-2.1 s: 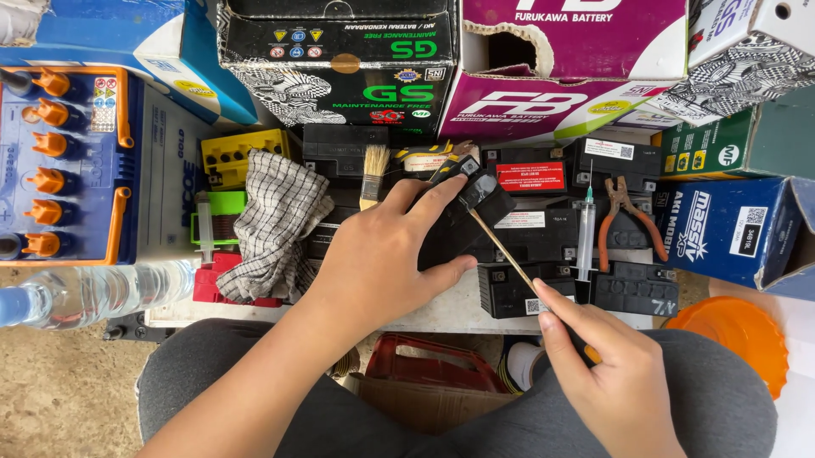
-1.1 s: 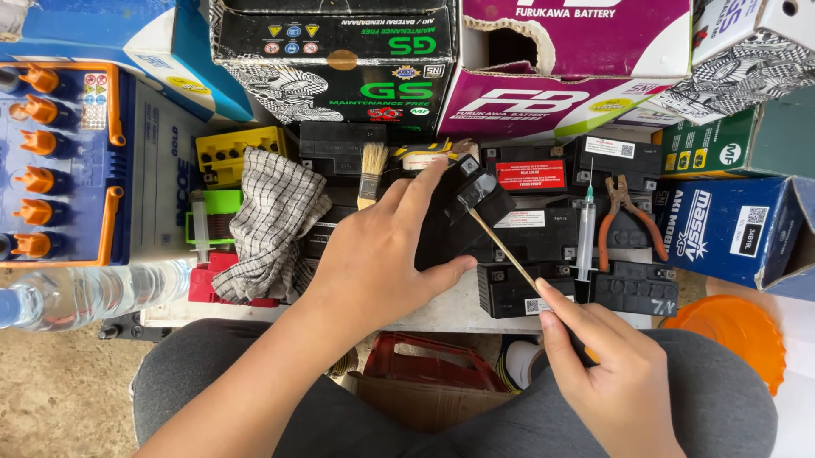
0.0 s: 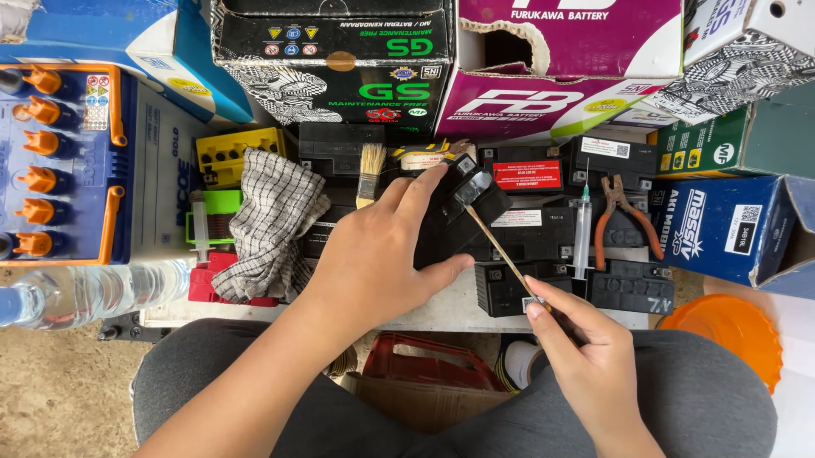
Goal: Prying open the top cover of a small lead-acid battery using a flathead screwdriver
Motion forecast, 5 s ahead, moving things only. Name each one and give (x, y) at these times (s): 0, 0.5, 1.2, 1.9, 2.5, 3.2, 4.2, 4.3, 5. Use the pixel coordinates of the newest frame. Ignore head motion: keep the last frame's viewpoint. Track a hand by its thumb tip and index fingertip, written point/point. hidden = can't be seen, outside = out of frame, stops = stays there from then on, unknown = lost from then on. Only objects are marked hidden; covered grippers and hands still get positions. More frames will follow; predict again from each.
left hand: (467, 259)/(441, 163) (467, 259)/(438, 164) (467, 258)/(441, 162) (467, 259)/(439, 163) (468, 259)/(439, 164) (467, 260)/(441, 164) (474, 244)/(463, 176) (460, 231)/(461, 180) (453, 230)/(459, 189)

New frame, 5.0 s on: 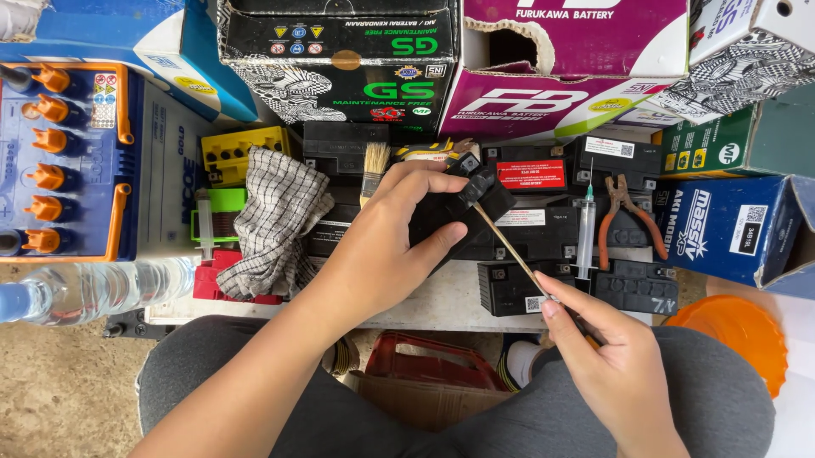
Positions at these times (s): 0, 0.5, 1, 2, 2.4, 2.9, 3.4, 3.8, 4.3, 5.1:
flathead screwdriver with black and orange handle: (532, 275) (524, 275) (520, 274) (524, 271) (519, 273) (523, 274) (525, 277) (527, 277) (534, 271) (534, 293)
left hand: (457, 228)/(463, 188) (458, 228)/(464, 191) (461, 228)/(471, 173) (457, 233)/(468, 185) (456, 232)/(468, 187) (457, 232)/(469, 189) (460, 234)/(465, 177) (466, 243)/(456, 192) (465, 246)/(454, 193) (472, 260)/(455, 169)
right hand: (548, 310)/(541, 274) (534, 308)/(528, 271) (531, 309)/(527, 272) (530, 307)/(531, 269) (528, 309)/(527, 271) (530, 309)/(527, 272) (532, 310)/(530, 276) (533, 307)/(538, 273) (543, 300)/(550, 271) (553, 323)/(547, 294)

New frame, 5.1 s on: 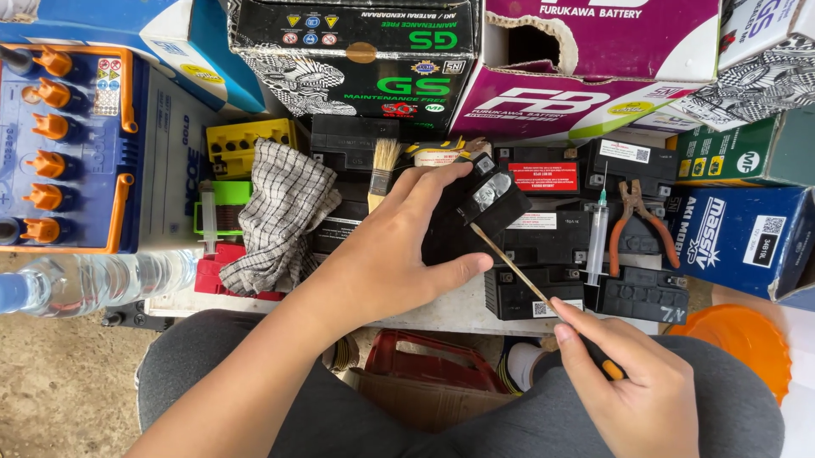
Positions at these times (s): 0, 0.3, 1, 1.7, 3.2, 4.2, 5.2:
flathead screwdriver with black and orange handle: (544, 298) (539, 298) (555, 294) (551, 289) (549, 290) (593, 268) (585, 191)
left hand: (484, 263)/(469, 168) (476, 267)/(476, 179) (479, 270)/(478, 181) (477, 267)/(472, 177) (456, 293)/(461, 154) (444, 290)/(468, 170) (446, 271)/(486, 185)
right hand: (563, 330)/(557, 300) (558, 324)/(550, 297) (599, 324)/(574, 286) (578, 317)/(554, 278) (574, 321)/(556, 285) (614, 298)/(603, 280) (586, 226)/(583, 185)

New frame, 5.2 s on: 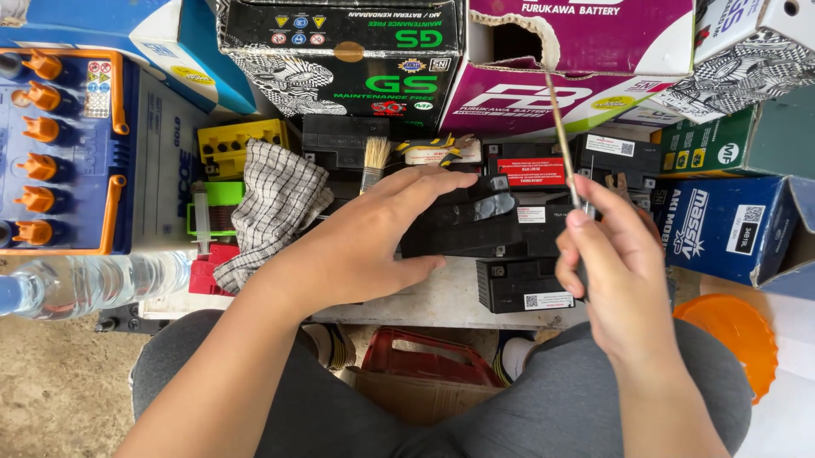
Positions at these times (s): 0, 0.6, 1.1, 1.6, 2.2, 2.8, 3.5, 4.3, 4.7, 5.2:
flathead screwdriver with black and orange handle: (572, 184) (522, 185) (512, 205) (497, 228) (554, 211) (550, 274) (550, 271) (545, 262) (545, 263) (549, 238)
small black lead-acid battery: (461, 221) (456, 215) (452, 206) (451, 215) (453, 211) (453, 215) stops
left hand: (438, 265)/(475, 180) (429, 262)/(440, 154) (413, 215)/(435, 149) (444, 290)/(462, 155) (467, 264)/(467, 244) (463, 241)/(458, 227) (456, 291)/(468, 139) (459, 248)/(472, 136) (457, 255)/(478, 146) (462, 252)/(475, 139)
right hand: (574, 219)/(570, 180) (528, 203)/(507, 182) (510, 231)/(507, 239) (490, 258)/(490, 261) (557, 247)/(535, 236) (576, 296)/(564, 288) (581, 297)/(564, 272) (571, 280)/(562, 268) (570, 277)/(558, 276) (570, 260)/(559, 249)

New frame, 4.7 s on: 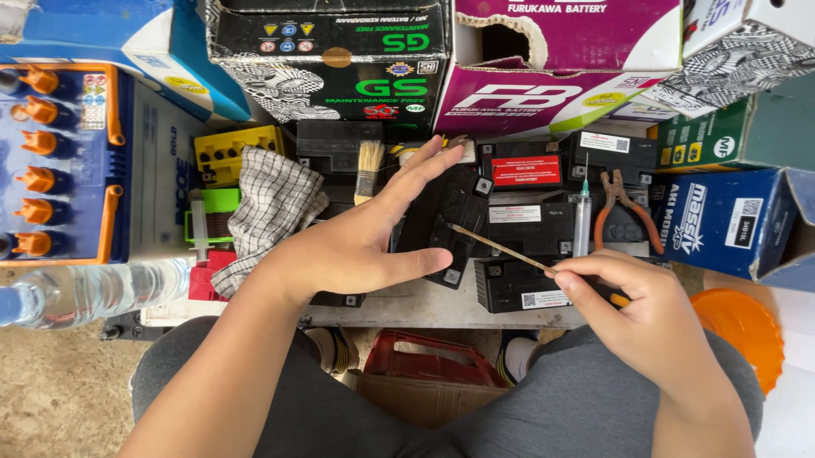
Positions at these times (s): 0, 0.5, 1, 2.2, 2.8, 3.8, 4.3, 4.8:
flathead screwdriver with black and orange handle: (539, 265) (541, 240) (555, 258) (551, 255) (547, 255) stops
left hand: (447, 260)/(464, 151) (451, 257)/(462, 144) (452, 255)/(442, 134) stops
right hand: (563, 279)/(551, 278) (562, 262)/(551, 251) (584, 283)/(579, 267) (582, 273)/(563, 260) (571, 264)/(553, 266) (567, 262)/(547, 267) (561, 262)/(542, 268) (558, 257)/(545, 275)

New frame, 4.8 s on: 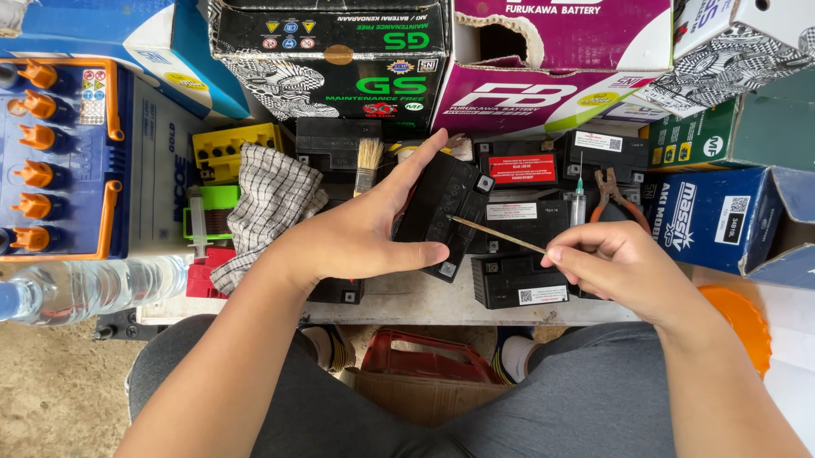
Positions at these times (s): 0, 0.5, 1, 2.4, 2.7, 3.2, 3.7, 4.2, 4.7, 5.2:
flathead screwdriver with black and orange handle: (539, 249) (504, 228) (559, 229) (538, 249) (537, 248) (535, 247) (534, 247) (534, 247) (533, 249) (543, 242)
left hand: (444, 251)/(444, 132) (443, 252)/(451, 135) (448, 295)/(443, 133) (452, 287)/(440, 131) stops
right hand: (554, 252)/(540, 270) (516, 236)/(515, 265) (581, 252)/(570, 228) (556, 265)/(543, 252) (556, 264)/(543, 253) (553, 265)/(540, 252) (552, 264)/(540, 251) (551, 266)/(539, 251) (547, 265)/(533, 252) (562, 258)/(547, 244)

